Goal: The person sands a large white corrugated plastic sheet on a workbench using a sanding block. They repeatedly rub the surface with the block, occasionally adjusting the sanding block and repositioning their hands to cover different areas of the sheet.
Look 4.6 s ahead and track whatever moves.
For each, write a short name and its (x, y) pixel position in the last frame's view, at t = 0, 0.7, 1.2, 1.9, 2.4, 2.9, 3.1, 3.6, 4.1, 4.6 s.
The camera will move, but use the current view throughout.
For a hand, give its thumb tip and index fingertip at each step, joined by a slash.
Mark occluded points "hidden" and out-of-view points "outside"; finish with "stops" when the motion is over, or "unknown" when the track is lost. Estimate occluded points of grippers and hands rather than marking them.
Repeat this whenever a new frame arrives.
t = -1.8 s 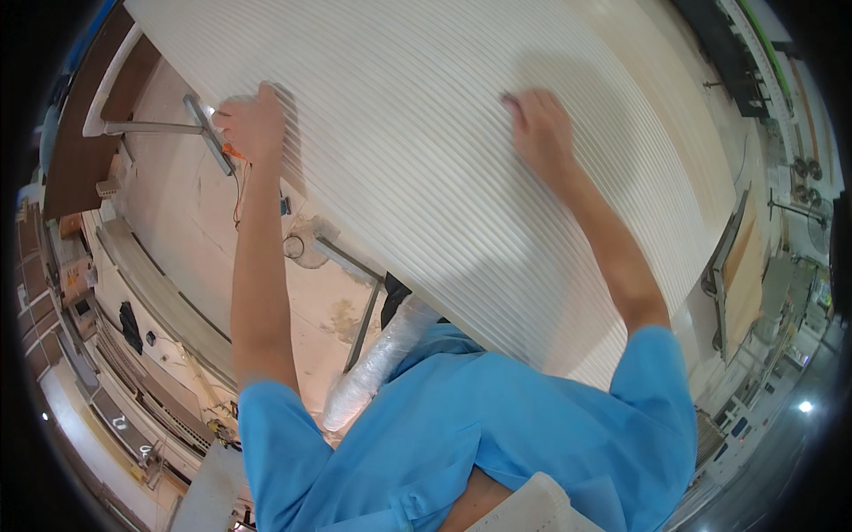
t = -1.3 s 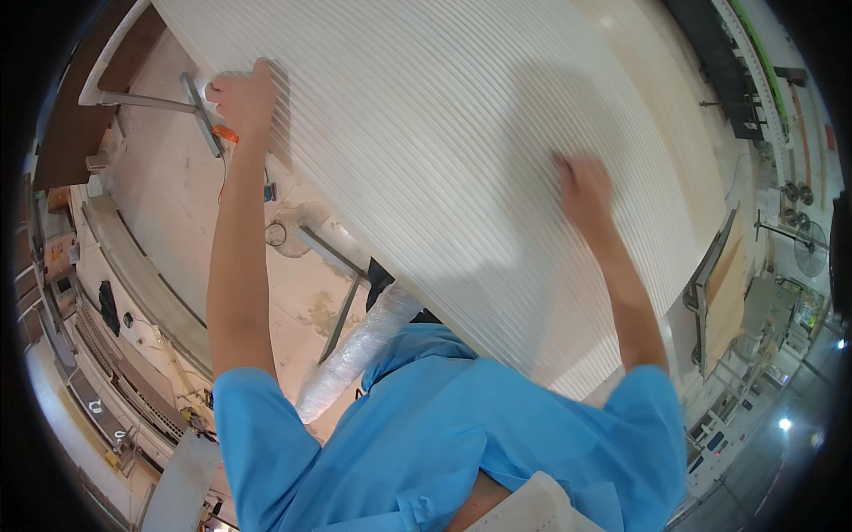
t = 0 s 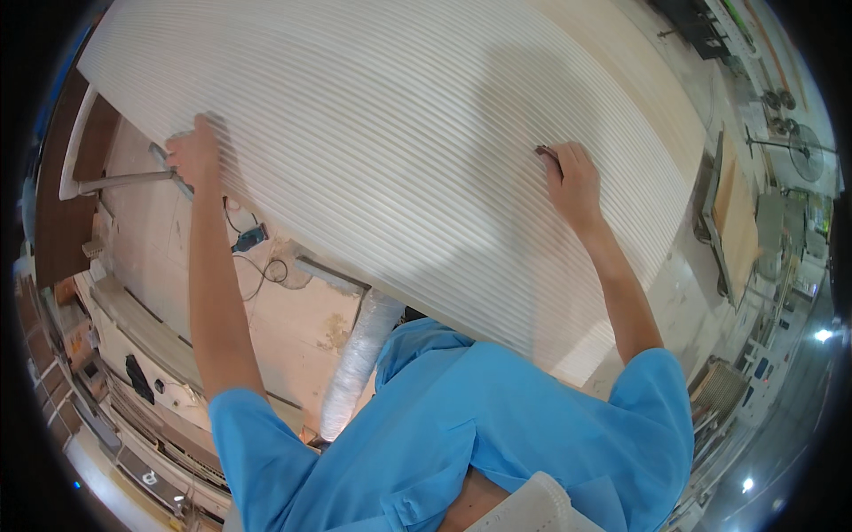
dark red folded sanding block: (549, 154) (391, 41) (352, 22) (557, 154) (542, 140) (473, 80) (445, 59) (340, 8) (582, 162) (573, 233)
left hand: (202, 116)/(172, 148) (212, 125)/(183, 151) (213, 119)/(182, 147) (203, 115)/(173, 144) (204, 118)/(173, 147) (213, 121)/(175, 148) (215, 118)/(176, 144) (217, 119)/(181, 145) (236, 104)/(195, 113) (555, 255)/(547, 238)
right hand: (545, 152)/(547, 149) (390, 47)/(398, 45) (362, 32)/(364, 29) (553, 156)/(557, 156) (539, 139)/(543, 137) (329, 12)/(333, 10) (442, 60)/(443, 56) (358, 18)/(355, 16) (571, 161)/(571, 161) (598, 226)/(577, 216)

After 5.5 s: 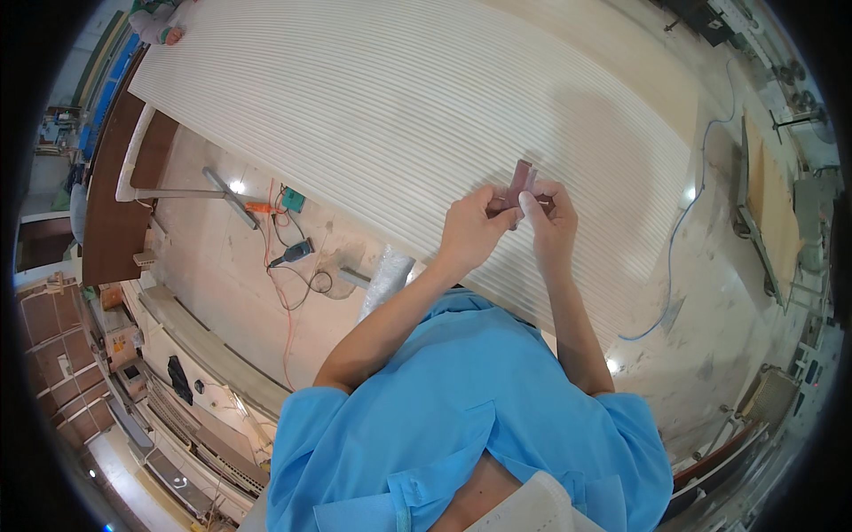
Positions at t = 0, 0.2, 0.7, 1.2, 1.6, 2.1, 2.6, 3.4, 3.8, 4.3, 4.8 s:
dark red folded sanding block: (520, 184) (511, 184) (497, 190) (518, 181) (533, 183) (555, 121) (535, 123) (486, 90) (394, 51) (539, 125) (539, 122)
left hand: (517, 211)/(511, 197) (508, 208)/(509, 196) (495, 206)/(502, 199) (507, 195)/(512, 197) (518, 199)/(522, 208) (393, 142)/(398, 137) (235, 121)/(218, 152) (247, 121)/(221, 148) (248, 121)/(218, 149) (235, 130)/(226, 149) (230, 136)/(238, 146)
right hand: (524, 197)/(529, 193) (517, 193)/(522, 191) (508, 180)/(509, 168) (507, 177)/(512, 173) (524, 170)/(521, 176) (547, 120)/(553, 118) (533, 122)/(530, 115) (479, 85)/(475, 80) (403, 57)/(398, 52) (531, 121)/(532, 113) (536, 117)/(537, 113)

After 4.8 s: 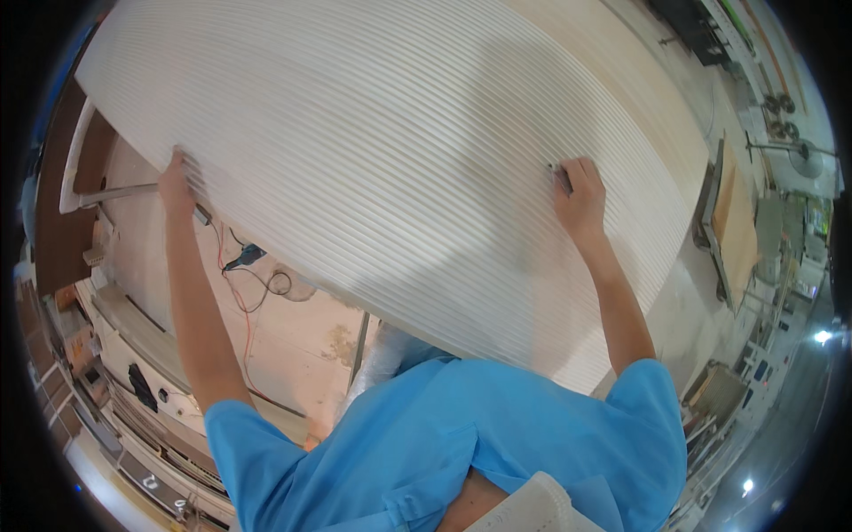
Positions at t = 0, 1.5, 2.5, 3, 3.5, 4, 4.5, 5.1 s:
dark red folded sanding block: (560, 177) (395, 70) (411, 49) (511, 117) (315, 12) (566, 170) (516, 136) (504, 105)
left hand: (178, 144)/(188, 154) (180, 143)/(174, 177) stops
right hand: (557, 170)/(560, 166) (410, 72)/(404, 64) (415, 54)/(414, 47) (503, 115)/(498, 104) (333, 24)/(333, 20) (558, 167)/(555, 158) (509, 130)/(506, 126) (500, 103)/(499, 95)

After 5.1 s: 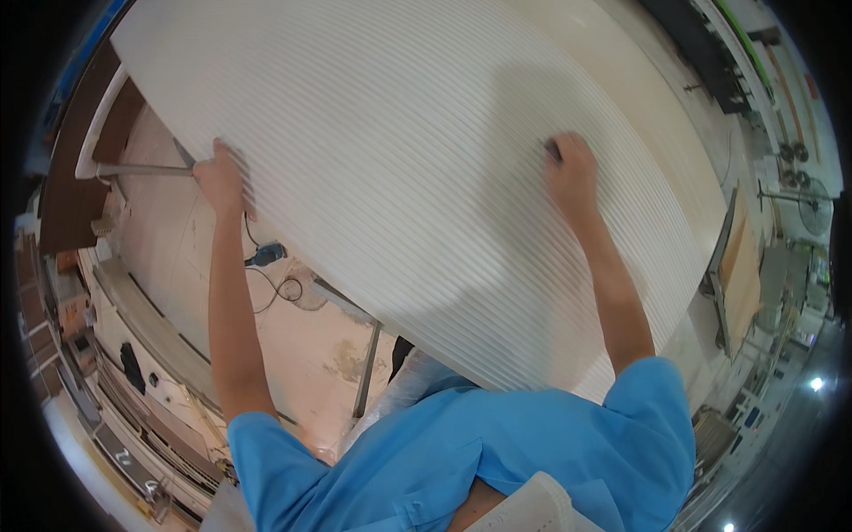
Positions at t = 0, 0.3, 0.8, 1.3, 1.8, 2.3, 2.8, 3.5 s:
dark red folded sanding block: (552, 150) (367, 13) (590, 191) (483, 101) (598, 202) (386, 17) (616, 229) (579, 151)
left hand: (219, 138)/(206, 166) (219, 138)/(205, 166) (220, 139)/(205, 169) (213, 138)/(203, 166) (212, 137)/(199, 168) (217, 139)/(203, 168) (216, 142)/(204, 168) (231, 131)/(221, 156)
right hand: (549, 148)/(549, 141) (385, 26)/(385, 23) (583, 190)/(583, 183) (491, 108)/(483, 99) (595, 199)/(599, 197) (400, 28)/(401, 26) (605, 216)/(606, 207) (573, 147)/(574, 137)

